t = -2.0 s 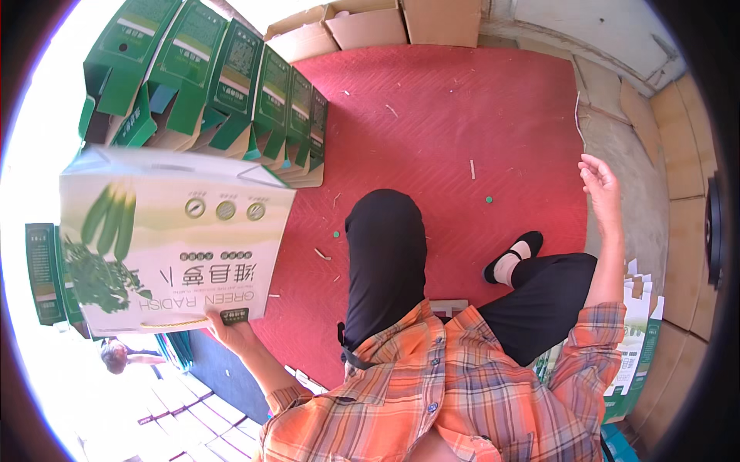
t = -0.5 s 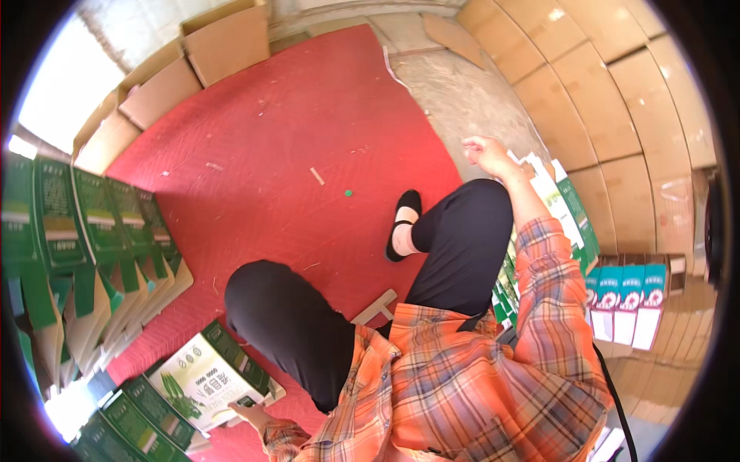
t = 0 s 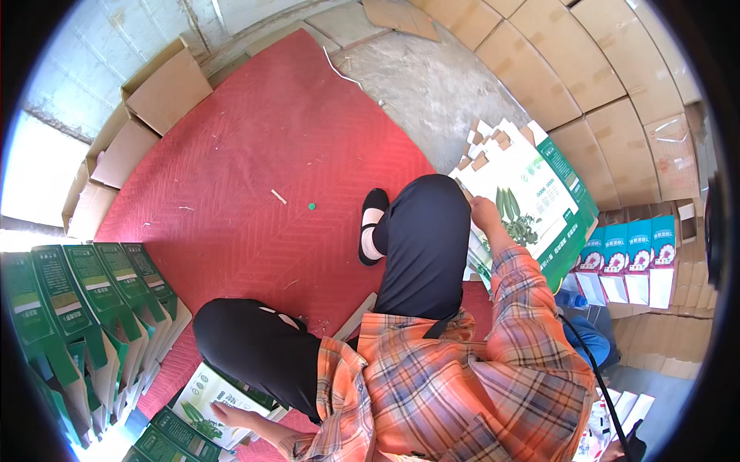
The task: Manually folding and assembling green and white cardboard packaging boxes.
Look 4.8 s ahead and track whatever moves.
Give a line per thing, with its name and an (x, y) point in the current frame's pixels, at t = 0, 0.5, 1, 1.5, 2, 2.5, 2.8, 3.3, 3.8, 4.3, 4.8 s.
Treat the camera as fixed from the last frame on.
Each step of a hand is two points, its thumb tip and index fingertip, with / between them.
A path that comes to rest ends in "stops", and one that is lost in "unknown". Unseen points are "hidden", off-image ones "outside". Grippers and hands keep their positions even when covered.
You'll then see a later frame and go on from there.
green and white radish box: (532, 206) (529, 201) (532, 198) (547, 115) (170, 229) (199, 239) (203, 240) (241, 238) (222, 260) (232, 259) (223, 264)
left hand: (214, 400)/(210, 399) (203, 250)/(198, 232) (247, 252)/(245, 234) (220, 254)/(214, 233) (132, 282)/(130, 269) (170, 301)/(163, 286) (196, 295)/(165, 267) (192, 306)/(154, 272) (198, 272)/(187, 246) (202, 275)/(206, 262) (213, 283)/(210, 264)
right hand: (472, 204)/(472, 200) (468, 203)/(479, 181) (487, 178)/(486, 167) (601, 76)/(598, 59) (367, 84)/(355, 72) (334, 109)/(327, 109) (306, 138)/(298, 121) (334, 166)/(294, 136) (333, 177)/(295, 163) (335, 171)/(305, 163) (329, 171)/(303, 150)

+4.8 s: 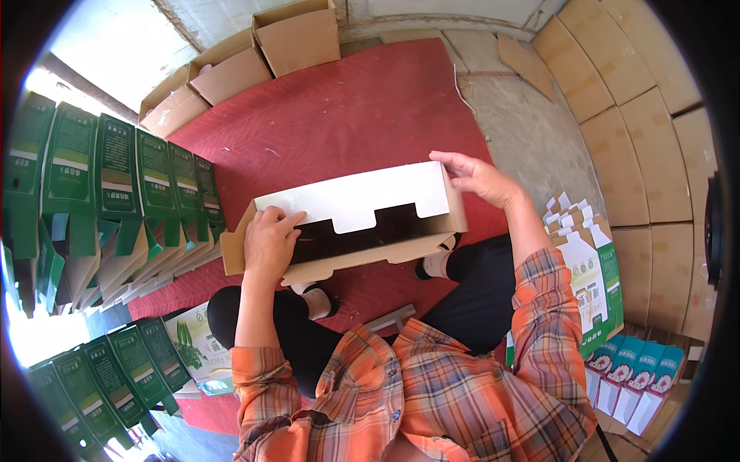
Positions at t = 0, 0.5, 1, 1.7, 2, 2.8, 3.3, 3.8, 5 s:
green and white radish box: (353, 219) (346, 217) (350, 217) (353, 214) (349, 213) (350, 213) (348, 213) (349, 215) (365, 205)
left hand: (294, 230)/(300, 212) (215, 239)/(212, 221) (278, 248)/(267, 208) (303, 229)/(293, 198) (337, 257)/(331, 218) (337, 258)/(335, 231) (335, 256)/(333, 234) (247, 206)/(264, 211) (275, 211)/(275, 200)
right hand: (447, 182)/(430, 154) (429, 194)/(421, 152) (427, 193)/(420, 152) (424, 193)/(420, 152) (407, 219)/(396, 183) (400, 248)/(387, 218) (400, 238)/(395, 220) (432, 173)/(426, 185) (445, 168)/(441, 174)

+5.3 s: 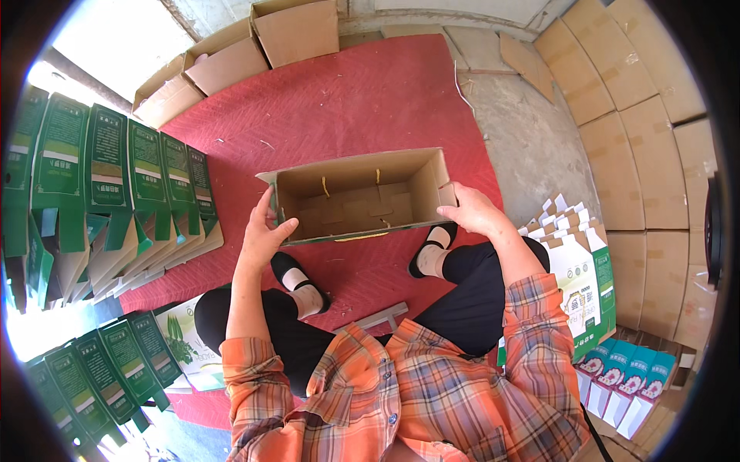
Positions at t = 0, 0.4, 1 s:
left hand: (292, 216)/(271, 186) (300, 215)/(279, 188) (287, 201)/(279, 191)
right hand: (439, 205)/(447, 188) (418, 191)/(419, 170) (411, 186)/(410, 170)

